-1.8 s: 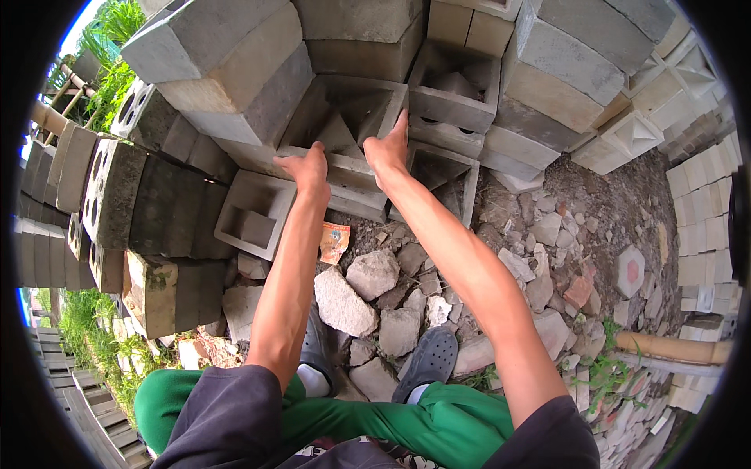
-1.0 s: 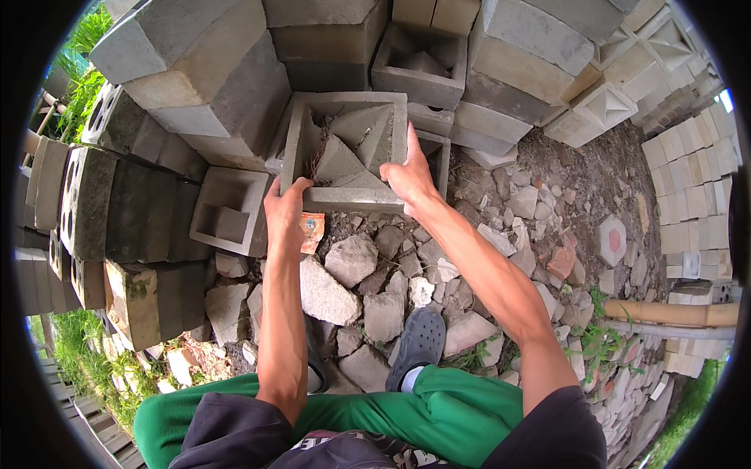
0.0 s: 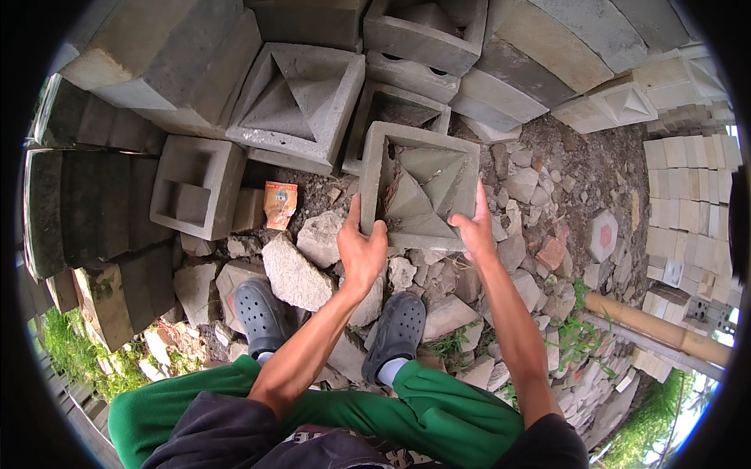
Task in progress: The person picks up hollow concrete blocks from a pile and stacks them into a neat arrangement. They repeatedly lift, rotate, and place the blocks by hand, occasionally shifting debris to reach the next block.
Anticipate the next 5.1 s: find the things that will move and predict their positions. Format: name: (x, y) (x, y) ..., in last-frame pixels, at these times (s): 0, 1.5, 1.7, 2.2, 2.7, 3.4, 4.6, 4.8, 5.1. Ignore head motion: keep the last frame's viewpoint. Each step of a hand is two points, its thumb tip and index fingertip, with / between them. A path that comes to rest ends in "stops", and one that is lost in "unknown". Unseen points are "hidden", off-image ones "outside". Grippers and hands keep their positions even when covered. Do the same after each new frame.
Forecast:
concrete block with triangular pattern: (420, 188) (407, 121) (414, 126) stops
stepped concrete block with dry leaves: (425, 26) (425, 26) (425, 26) (424, 15) (407, 48) (419, 58) (414, 111) (416, 108) (380, 142)
left hand: (376, 225)/(356, 196) (381, 148)/(370, 160) (400, 157)/(394, 184) (410, 95)/(407, 114) (371, 59)/(376, 107) (386, 29)/(361, 30) (364, 113)/(352, 97) (362, 109)/(349, 89) (315, 148)/(303, 129)
right hand: (452, 219)/(474, 172) (437, 85)/(461, 54) (440, 56)/(456, 39) (428, 44)/(450, 34) (422, 67)/(445, 50) (410, 53)/(459, 62) (447, 140)/(465, 121) (443, 140)/(461, 117) (411, 170)/(431, 142)

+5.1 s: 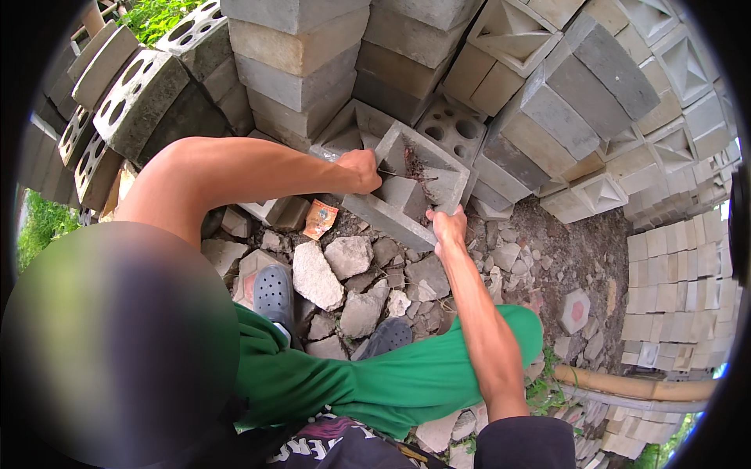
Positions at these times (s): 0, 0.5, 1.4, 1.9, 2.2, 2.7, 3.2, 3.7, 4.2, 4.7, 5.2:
stepped concrete block with dry leaves: (413, 184) (287, 204) (249, 162) stops
concrete block with round holes: (451, 131) (451, 131) (451, 131) (451, 131) (451, 131) (446, 130) (446, 135) (452, 130) (451, 120) (456, 123) (433, 183)
left hand: (368, 179)/(362, 165) (249, 221)/(246, 204) (204, 147)/(218, 114) (291, 143)/(306, 124) (364, 193)/(391, 176) (402, 198)/(416, 162) (404, 198)/(416, 167) (406, 196)/(418, 150) (404, 198)/(413, 147) (403, 193)/(397, 133) (395, 180)/(364, 153)
right hand: (426, 212)/(442, 199) (314, 225)/(332, 206) (260, 172)/(300, 179) (308, 172)/(316, 190) (427, 165)/(431, 178) (438, 140)/(451, 138) (436, 144)/(448, 140) (441, 133)/(456, 130) (447, 123)/(460, 122) (448, 126)/(470, 125) (419, 201)/(446, 189)

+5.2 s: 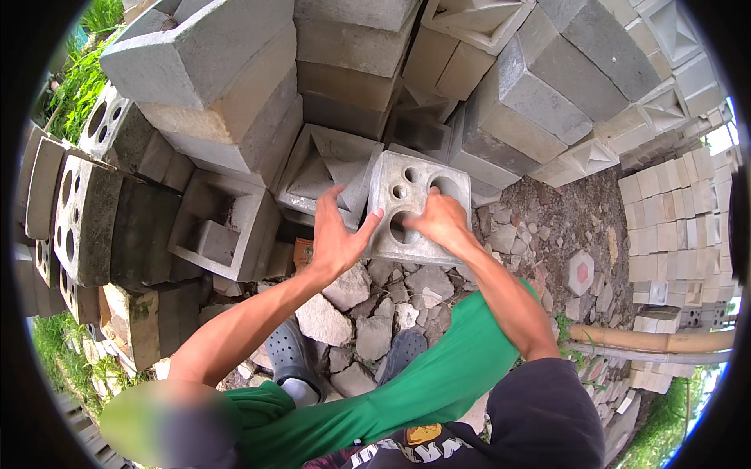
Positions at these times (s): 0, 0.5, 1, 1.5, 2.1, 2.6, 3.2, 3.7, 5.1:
concrete block with round holes: (420, 205) (422, 208) (418, 214) (391, 249) (261, 289) (123, 379) (111, 347) (109, 352) (90, 203)
left hand: (379, 218)/(338, 189) (391, 221)/(365, 232) (412, 230)/(368, 239) (365, 241)/(336, 254) (244, 314)/(246, 298) (151, 413)/(152, 396) (124, 369)/(133, 358) (156, 378)/(147, 378) (137, 335)/(111, 356)
right hand: (408, 223)/(434, 201) (405, 217)/(436, 197) (459, 198)/(443, 208) (432, 226)/(399, 247) (318, 309)/(306, 284) (159, 393)/(149, 337) (116, 326)/(130, 314) (161, 355)/(148, 299) (289, 256)/(311, 263)

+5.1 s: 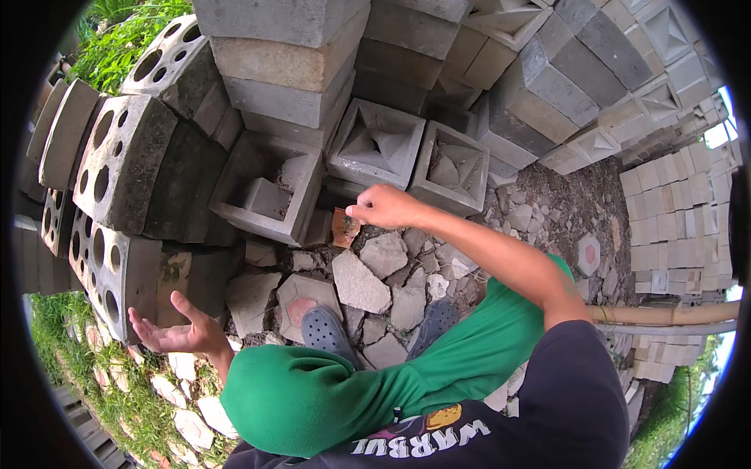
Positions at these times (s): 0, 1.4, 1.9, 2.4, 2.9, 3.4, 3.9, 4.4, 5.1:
stepped concrete block: (452, 121) (452, 121) (446, 121) (448, 129) (457, 115) (454, 109) (457, 107) (459, 99) (457, 98)
left hand: (172, 290)/(135, 314) (446, 161)/(434, 131) (446, 163)/(433, 134) (448, 163)/(435, 134) (449, 164)/(434, 128) stops
right hand: (346, 212)/(363, 222) (443, 122)/(444, 133) (429, 134)/(432, 108) (427, 125)/(425, 111) (440, 108)/(442, 109) (447, 99)/(447, 102) (442, 111)/(443, 109) (444, 130)/(444, 96) (453, 132)/(449, 96)

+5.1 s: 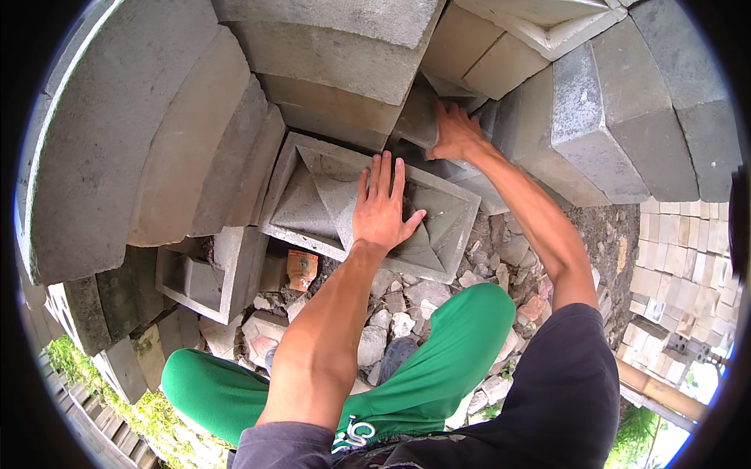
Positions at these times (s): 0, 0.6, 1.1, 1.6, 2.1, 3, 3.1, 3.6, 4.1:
stepped concrete block: (437, 131) (440, 125) (450, 126) (460, 138) (450, 255) (235, 249) (219, 236) (229, 230) (204, 241)
right hand: (436, 157)/(436, 103) (439, 147)/(433, 87) (456, 145)/(451, 76) (464, 180)/(470, 92) (475, 302)/(507, 202) (179, 346)/(174, 267) (154, 318)/(163, 279) (176, 261)/(192, 222) (218, 321)/(255, 266)

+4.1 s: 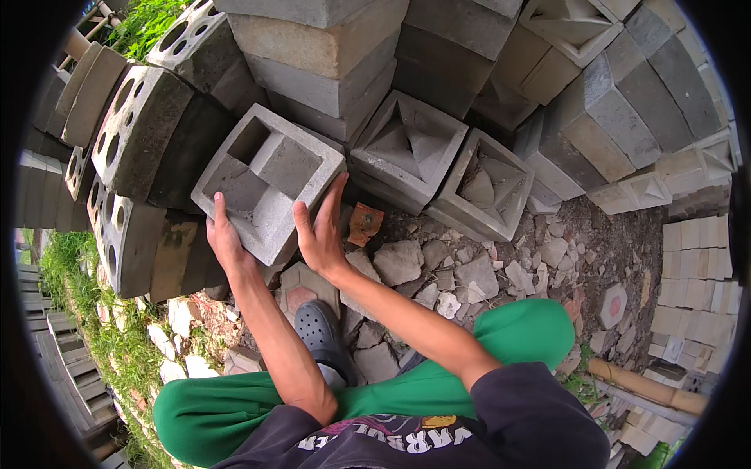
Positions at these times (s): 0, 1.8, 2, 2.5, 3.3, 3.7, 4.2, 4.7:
concrete block with triangular pattern: (486, 188) (486, 188) (486, 188) (483, 188) (479, 182) (495, 254) (508, 308) (508, 310)
stepped concrete block: (269, 182) (299, 160) stops
left hand: (217, 196)/(224, 190) (451, 207)/(462, 193) (473, 200)/(480, 184) (462, 231)/(470, 213) (457, 220)/(464, 201) (476, 298)/(479, 285) (486, 337)/(493, 332) (482, 337)/(485, 330)
right hand: (294, 204)/(343, 177) (552, 82)/(530, 76) (547, 115)/(536, 117) (500, 201)/(501, 212) (497, 206)/(512, 196) (513, 275)/(520, 261) (517, 331)/(525, 321) (520, 318)/(544, 310)

